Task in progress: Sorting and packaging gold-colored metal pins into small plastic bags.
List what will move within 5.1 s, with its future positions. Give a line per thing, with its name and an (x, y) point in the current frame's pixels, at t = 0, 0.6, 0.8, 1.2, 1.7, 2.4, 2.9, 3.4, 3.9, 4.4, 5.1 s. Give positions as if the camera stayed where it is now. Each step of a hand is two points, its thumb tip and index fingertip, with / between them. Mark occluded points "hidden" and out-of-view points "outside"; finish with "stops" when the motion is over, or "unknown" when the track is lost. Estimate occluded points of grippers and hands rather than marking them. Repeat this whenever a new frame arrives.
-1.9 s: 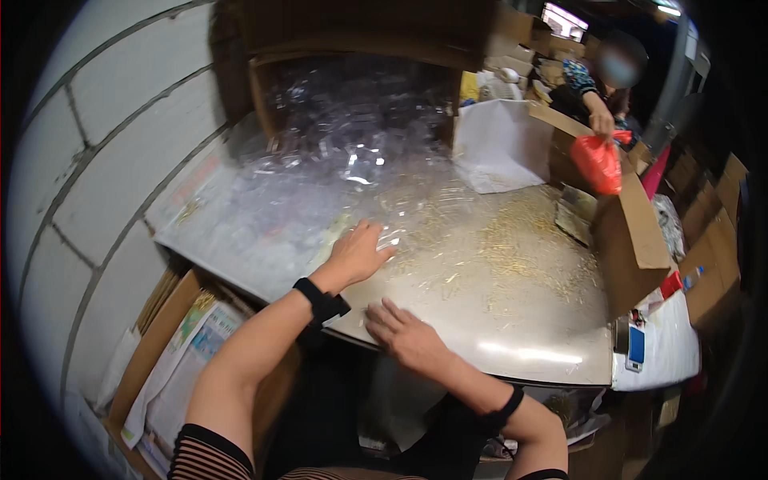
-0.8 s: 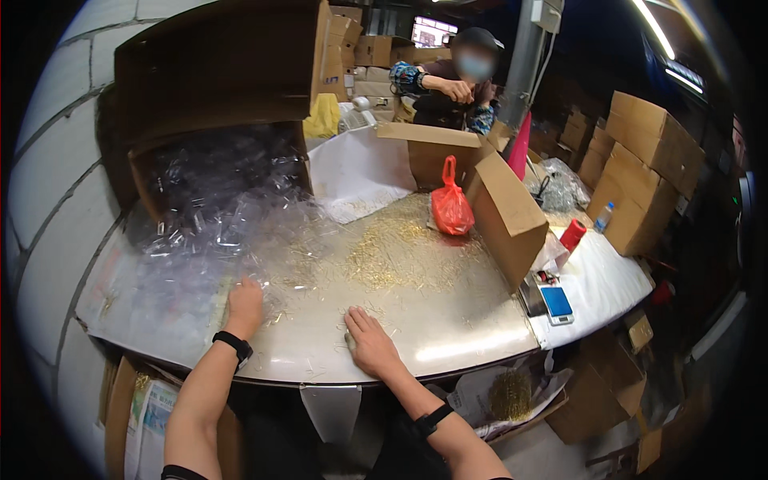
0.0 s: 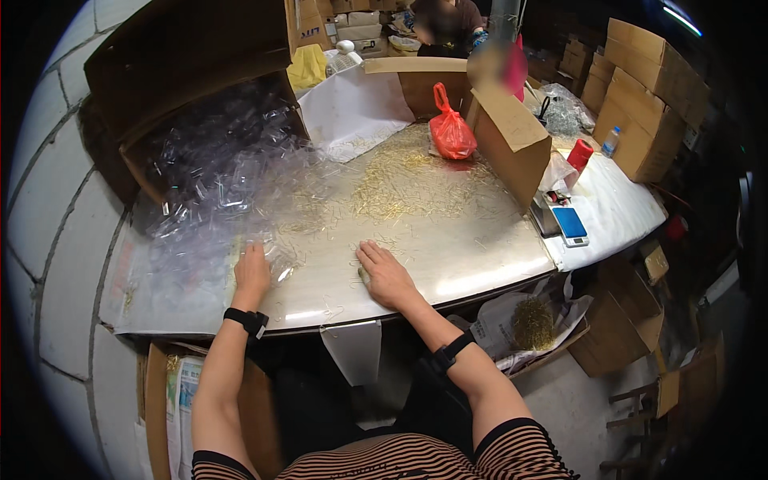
small clear plastic box: hidden hidden hidden (282, 335) (316, 369) (355, 402) (369, 391) (374, 389) (374, 392) (373, 390) (367, 394)
left hand: (266, 263)/(260, 255) (267, 261)/(263, 255) (256, 254)/(253, 248) (290, 319)/(288, 313) (351, 432)/(358, 436) (337, 382)/(354, 385) (351, 370)/(368, 373) stops
right hand: (366, 270)/(361, 250) (365, 270)/(362, 250) (365, 271)/(362, 250) (367, 270)/(361, 249) (370, 274)/(364, 254) (404, 225)/(411, 205) (359, 266)/(366, 241) (353, 331)/(356, 302) (351, 274)/(362, 245) (372, 321)/(363, 302) (390, 389)/(376, 375)

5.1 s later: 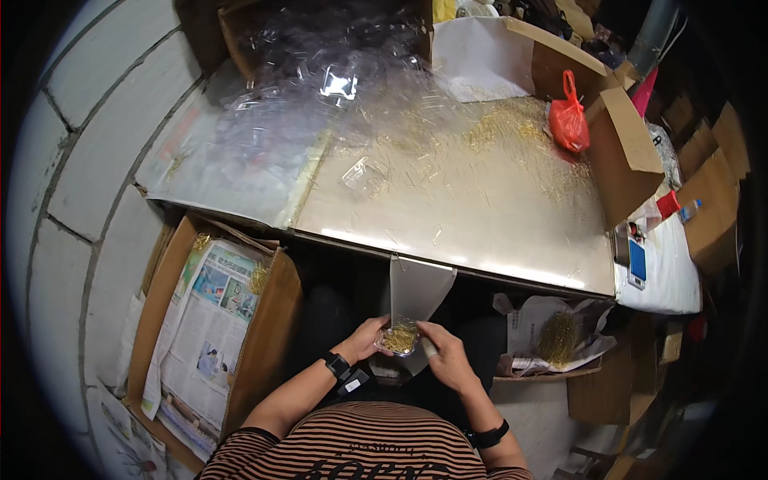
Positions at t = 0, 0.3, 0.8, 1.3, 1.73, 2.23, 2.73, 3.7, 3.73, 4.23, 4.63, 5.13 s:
small clear plastic box: (397, 340) (387, 346) (387, 352) (394, 331) (389, 318) (388, 321) (388, 319) (388, 327) (387, 329) (398, 317) (395, 331) (386, 326)
left hand: (387, 312)/(404, 322) (380, 319)/(394, 332) (385, 324)/(397, 335) (383, 305)/(399, 315) (384, 300)/(398, 303) (377, 298)/(389, 296) (379, 298)/(392, 299) (377, 304)/(388, 304) (376, 304)/(387, 304) (379, 299)/(396, 298) (392, 314)/(396, 313) (377, 307)/(387, 308)
right hand: (426, 345)/(419, 325) (417, 350)/(405, 331) (405, 350)/(400, 329) (405, 327)/(401, 315) (404, 320)/(403, 306) (396, 323)/(394, 294) (393, 319)/(395, 296) (391, 330)/(393, 299) (390, 331)/(392, 300) (443, 312)/(440, 299) (421, 328)/(422, 326) (429, 302)/(428, 284)

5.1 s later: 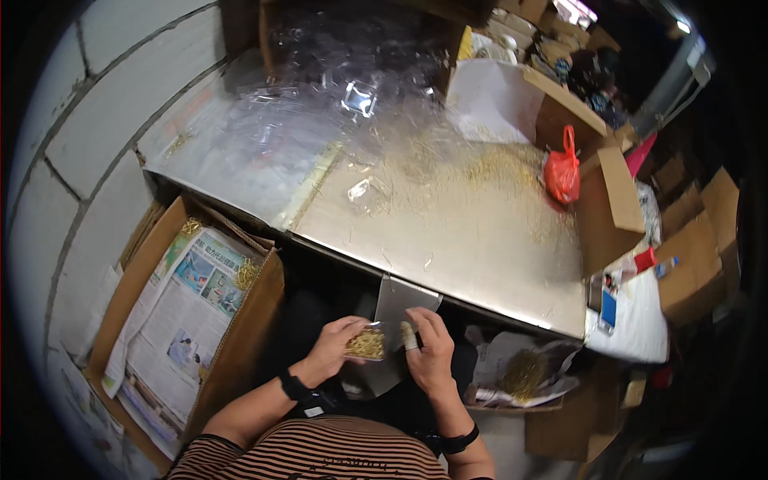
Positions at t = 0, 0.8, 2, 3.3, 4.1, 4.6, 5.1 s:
small clear plastic box: (365, 343) (379, 356) (380, 355) (226, 262) hidden hidden hidden
left hand: (359, 324)/(367, 326) (375, 327)/(387, 337) (375, 331)/(385, 335) (204, 259)/(206, 259) (288, 277)/(300, 266) (405, 387)/(403, 385) (299, 334)/(306, 333)
right hand: (412, 325)/(414, 308) (390, 262)/(396, 238) (396, 367)/(399, 337) (382, 367)/(379, 343) (367, 434)/(367, 426) (361, 430)/(358, 416) (372, 412)/(362, 400)

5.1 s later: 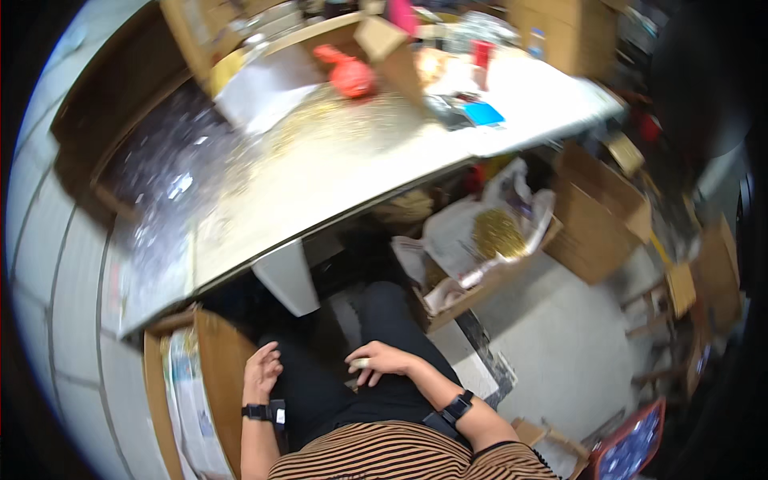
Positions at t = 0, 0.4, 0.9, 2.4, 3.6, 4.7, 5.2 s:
red plastic bag: (352, 78) (352, 78) (352, 78) (364, 79) (288, 293) (347, 349) (341, 325)
left hand: (265, 348)/(274, 344) (275, 375)/(287, 369) (278, 394)/(292, 389) (255, 346)/(269, 359) (237, 303)/(264, 288) (314, 365)/(322, 359) (286, 323)/(312, 321)
right hand: (354, 363)/(346, 361) (353, 354)/(350, 355) (313, 353)/(314, 357) (372, 82)/(378, 91) (325, 288)/(322, 290) (396, 311)/(389, 311) (370, 308)/(355, 298)

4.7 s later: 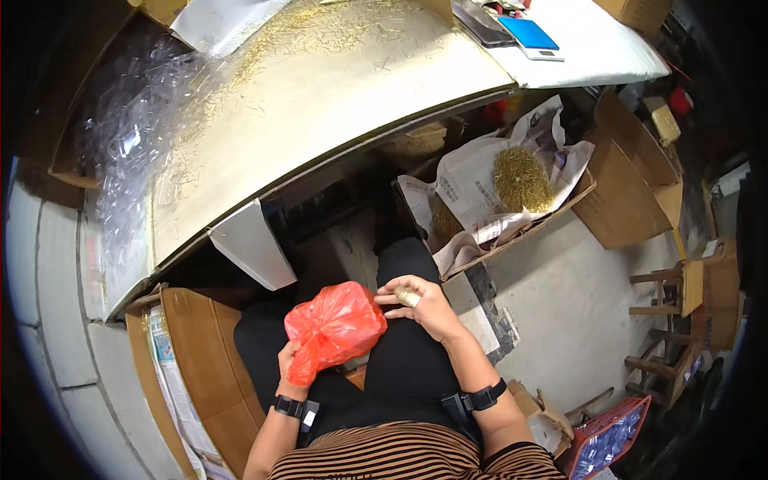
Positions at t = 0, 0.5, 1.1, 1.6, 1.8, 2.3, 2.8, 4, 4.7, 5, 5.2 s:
red plastic bag: (337, 324) (325, 307) (371, 172) hidden hidden hidden hidden hidden hidden hidden hidden
left hand: (300, 345)/(309, 336) (260, 307)/(293, 297) (249, 219)/(254, 175) (239, 263)/(227, 209) (241, 264)/(229, 209) (239, 266)/(228, 210) (240, 269)/(226, 212) (243, 253)/(227, 212) (244, 241)/(230, 189) (234, 281)/(227, 251) (207, 315)/(208, 303)
right hand: (397, 288)/(388, 286) (363, 295)/(344, 276) (373, 180)/(372, 162) (306, 111)/(304, 103) (294, 124)/(292, 117) (294, 136)/(292, 129) (288, 142)/(286, 136) (355, 140)/(358, 131) (408, 235)/(411, 226) (426, 264)/(425, 247) (384, 255)/(377, 231)

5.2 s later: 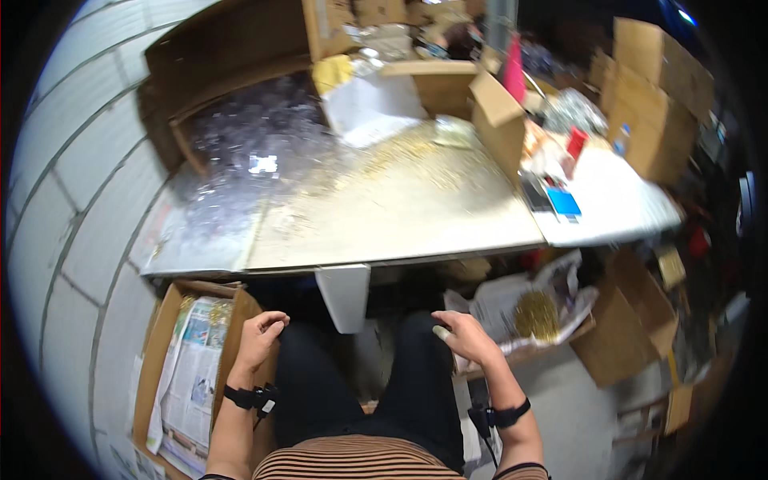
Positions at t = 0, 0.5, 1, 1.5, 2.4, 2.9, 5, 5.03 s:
small clear plastic box: (284, 221) (284, 221) (286, 221) (270, 290) (353, 346) (356, 344) (314, 324) (314, 325)
left hand: (283, 324)/(288, 316) (280, 238)/(274, 238) (284, 233)/(280, 238) (270, 305)/(275, 301) (350, 326)/(369, 335) (355, 332)/(374, 342) (323, 321)/(337, 318) (322, 321)/(336, 317)
right hand: (437, 330)/(436, 315) (377, 182)/(386, 170) (383, 204)/(389, 189) (377, 209)/(380, 193) (351, 228)/(356, 213) (377, 303)/(361, 288) (342, 334)/(330, 301) (342, 333)/(329, 301)

